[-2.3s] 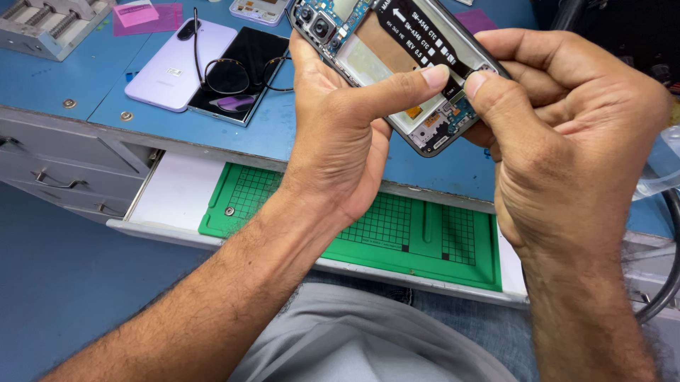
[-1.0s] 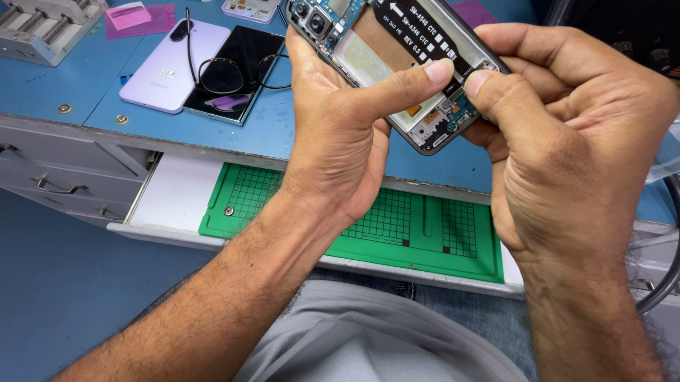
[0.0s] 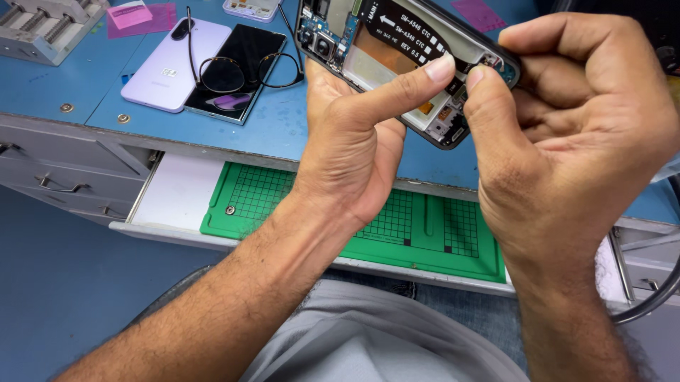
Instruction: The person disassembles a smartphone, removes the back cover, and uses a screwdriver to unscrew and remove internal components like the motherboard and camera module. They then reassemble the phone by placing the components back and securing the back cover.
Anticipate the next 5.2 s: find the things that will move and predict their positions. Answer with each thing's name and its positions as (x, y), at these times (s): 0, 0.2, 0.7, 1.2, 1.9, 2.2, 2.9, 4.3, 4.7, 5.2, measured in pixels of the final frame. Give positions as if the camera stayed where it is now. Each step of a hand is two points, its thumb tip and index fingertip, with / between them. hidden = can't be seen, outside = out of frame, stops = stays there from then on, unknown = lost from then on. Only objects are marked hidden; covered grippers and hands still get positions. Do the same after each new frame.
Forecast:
opened smartphone chassis: (404, 55) (401, 54) (404, 55) (413, 53) (409, 58) (401, 60) (396, 59) (402, 105) (409, 104) (405, 101)
left hand: (438, 78)/(386, 14) (438, 78)/(382, 14) (439, 84)/(380, 18) (447, 82)/(392, 18) (455, 79)/(420, 42) (434, 82)/(376, 32) (435, 99)/(358, 25) (391, 115)/(408, 78) (399, 127)/(414, 79) (393, 137)/(412, 75)
right hand: (484, 60)/(519, 55) (485, 62)/(515, 51) (493, 64)/(517, 44) (502, 72)/(533, 53) (495, 68)/(521, 64) (507, 68)/(503, 44) (469, 81)/(484, 54) (416, 152)/(404, 138) (418, 158)/(410, 146) (453, 139)/(449, 124)

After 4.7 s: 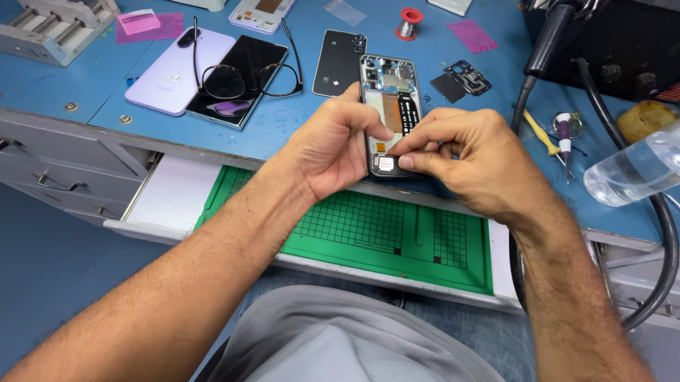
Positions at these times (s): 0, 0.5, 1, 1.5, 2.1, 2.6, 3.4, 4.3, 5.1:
opened smartphone chassis: (392, 112) (388, 109) (389, 111) (388, 115) (391, 98) (385, 95) (384, 114) (399, 140) (396, 145)
black motherboard cover with flap: (460, 81) (460, 81) (460, 81) (460, 81) (460, 81) (460, 81) (458, 78) (402, 109) (407, 109)
black loudspeaker module: (397, 164) (400, 153) (402, 157) (399, 161) (405, 160) (400, 151) (392, 168) (395, 197) (383, 206)
left hand: (381, 133)/(397, 89) (377, 142)/(396, 86) (380, 152)/(393, 80) (381, 147)/(395, 91) (394, 150)/(398, 58) (387, 151)/(381, 58) (373, 122)/(391, 82) (377, 69)/(421, 95) (408, 91)/(412, 94)
right hand: (399, 163)/(392, 151) (431, 145)/(427, 132) (429, 155)/(426, 142) (423, 160)/(424, 151) (437, 143)/(430, 146) (434, 136)/(420, 121) (469, 80)/(485, 70) (422, 118)/(408, 86) (419, 114)/(419, 82)

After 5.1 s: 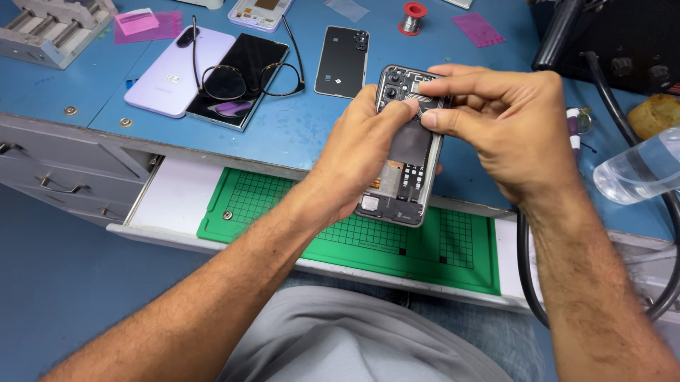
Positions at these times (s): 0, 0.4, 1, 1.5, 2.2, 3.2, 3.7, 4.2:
opened smartphone chassis: (402, 146) (411, 149) (417, 150) (428, 150) (417, 163) (394, 130) (390, 134) (385, 139)
black motherboard cover with flap: (414, 110) (428, 117) (429, 113) (434, 115) (423, 129) (374, 123) (370, 126) (366, 132)
yellow screwdriver with green cap: (554, 131) (554, 131) (554, 131) (554, 131) (554, 131) (548, 120) (586, 73) (414, 104)
black loudspeaker module: (390, 209) (393, 217) (404, 215) (420, 218) (410, 222) (446, 141) (440, 141) (433, 158)
left hand: (414, 92)/(418, 95) (424, 103)/(418, 107) (421, 97)/(424, 103) (397, 82)/(407, 125) (409, 120)/(403, 139) (384, 141)/(335, 104) (375, 159)/(322, 130) (363, 172)/(316, 137)
right hand: (426, 115)/(426, 82) (460, 83)/(455, 74) (450, 97)/(446, 80) (453, 96)/(449, 67) (439, 112)/(435, 91) (559, 142)/(561, 126) (578, 71)/(567, 79) (396, 126)/(393, 121)

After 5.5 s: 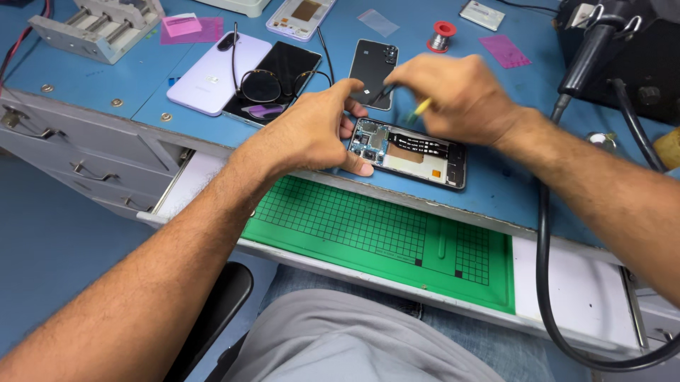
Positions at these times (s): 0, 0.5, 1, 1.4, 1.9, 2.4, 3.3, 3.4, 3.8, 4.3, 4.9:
black motherboard cover with flap: (381, 93) (430, 65) (430, 65) (430, 65) (430, 65) (430, 65) (430, 65) (430, 65) (430, 65) (432, 66) (426, 98)
yellow screwdriver with green cap: (422, 107) (540, 36) (571, 57) (480, 23) (418, 43) (407, 70) (463, 49) (483, 49) (542, 53) (579, 64) (596, 69)
left hand: (367, 178)/(362, 88) (413, 102)/(421, 85) (454, 121)/(466, 122) (408, 69)/(418, 65) (374, 88)/(386, 90) (375, 127)/(385, 123) (359, 107)/(364, 58) (355, 108)/(353, 53) (344, 89)/(351, 57) (416, 68)/(426, 11) (396, 97)/(438, 23)
right hand: (427, 98)/(397, 80) (531, 23)/(522, 31) (569, 43)/(560, 45) outside (421, 20)/(418, 21) (400, 73)/(416, 26) (458, 44)/outside (486, 36)/outside (553, 44)/(582, 10) (576, 57)/(632, 4) (591, 62)/(642, 16)

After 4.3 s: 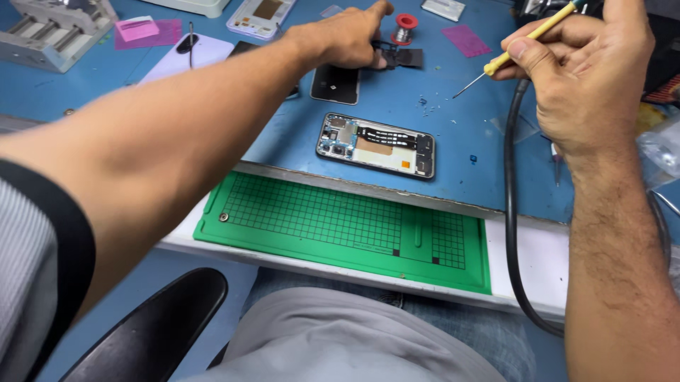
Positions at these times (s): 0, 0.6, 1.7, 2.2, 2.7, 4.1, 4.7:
black motherboard cover with flap: (396, 56) (388, 88) (346, 84) (346, 84) (346, 84) (346, 84) (350, 79)
yellow screwdriver with green cap: (523, 45) (540, 48) (362, 72) (331, 81) (307, 88) (492, 64) (473, 70)
left hand: (382, 60)/(387, 2) (363, 89)/(398, 13) (310, 80)/(352, 46) (310, 116)/(350, 53) (329, 157)/(340, 42) (329, 166)/(330, 55) (329, 160)/(327, 38)
right hand: (526, 38)/outside (540, 42)/outside (372, 86)/(385, 21) (357, 94)/(357, 29) (344, 81)/(345, 29) (493, 64)/(489, 58) (369, 97)/(380, 58)

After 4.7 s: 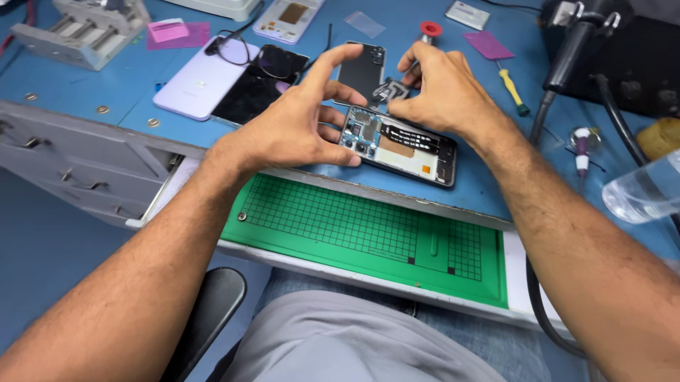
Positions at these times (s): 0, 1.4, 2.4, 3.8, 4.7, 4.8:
opened smartphone chassis: (398, 145) (395, 145) (394, 146) (424, 137) (418, 145) (416, 145)
black motherboard cover with flap: (393, 92) (369, 132) (366, 142) (395, 117) (406, 121) (401, 121)
black loudspeaker module: (446, 161) hidden hidden (455, 183) (418, 207) (415, 209)
left hand: (354, 168)/(360, 49) (336, 108)/(346, 91) (357, 114)/(344, 70) (377, 103)/(381, 83) (382, 92)/(400, 70) (382, 84)/(404, 71)
right hand: (394, 107)/(406, 70) (368, 153)/(364, 120) (370, 132)/(389, 65) (421, 100)/(413, 97) (432, 95)/(420, 71) (433, 90)/(421, 72)

